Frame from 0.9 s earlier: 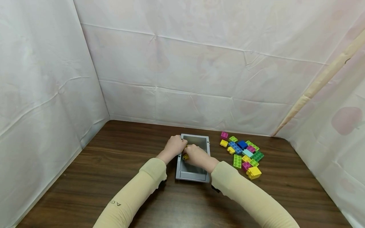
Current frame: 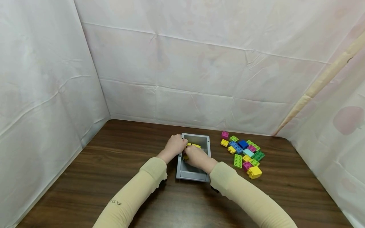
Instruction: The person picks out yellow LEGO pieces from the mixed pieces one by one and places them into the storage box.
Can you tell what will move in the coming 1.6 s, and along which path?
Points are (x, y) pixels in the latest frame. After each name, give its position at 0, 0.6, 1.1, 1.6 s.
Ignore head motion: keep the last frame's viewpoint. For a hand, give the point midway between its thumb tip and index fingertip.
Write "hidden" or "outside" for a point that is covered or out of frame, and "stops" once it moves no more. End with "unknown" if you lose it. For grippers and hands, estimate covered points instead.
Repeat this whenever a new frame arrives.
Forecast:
right hand: (184, 159) (186, 157) (189, 153) (197, 150)

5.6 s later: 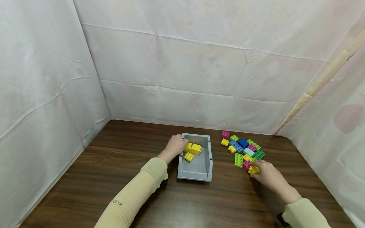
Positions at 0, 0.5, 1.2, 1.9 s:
tall yellow brick: (254, 170) (255, 167) (252, 157) (242, 148)
right hand: (251, 172) (252, 171) (249, 161) (240, 151)

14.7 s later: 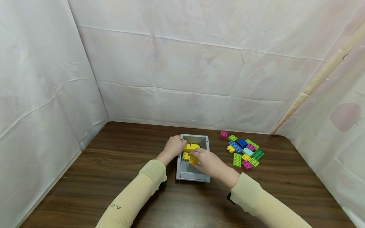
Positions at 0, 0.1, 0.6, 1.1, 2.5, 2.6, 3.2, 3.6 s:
yellow square brick: (193, 160) (192, 160) (188, 164) stops
right hand: (190, 162) (189, 163) (184, 167) (183, 168) (185, 169) (185, 169) (184, 167) (187, 162)

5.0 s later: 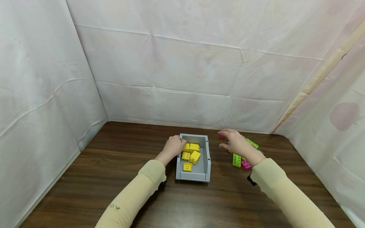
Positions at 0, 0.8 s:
right hand: (220, 140) (226, 145)

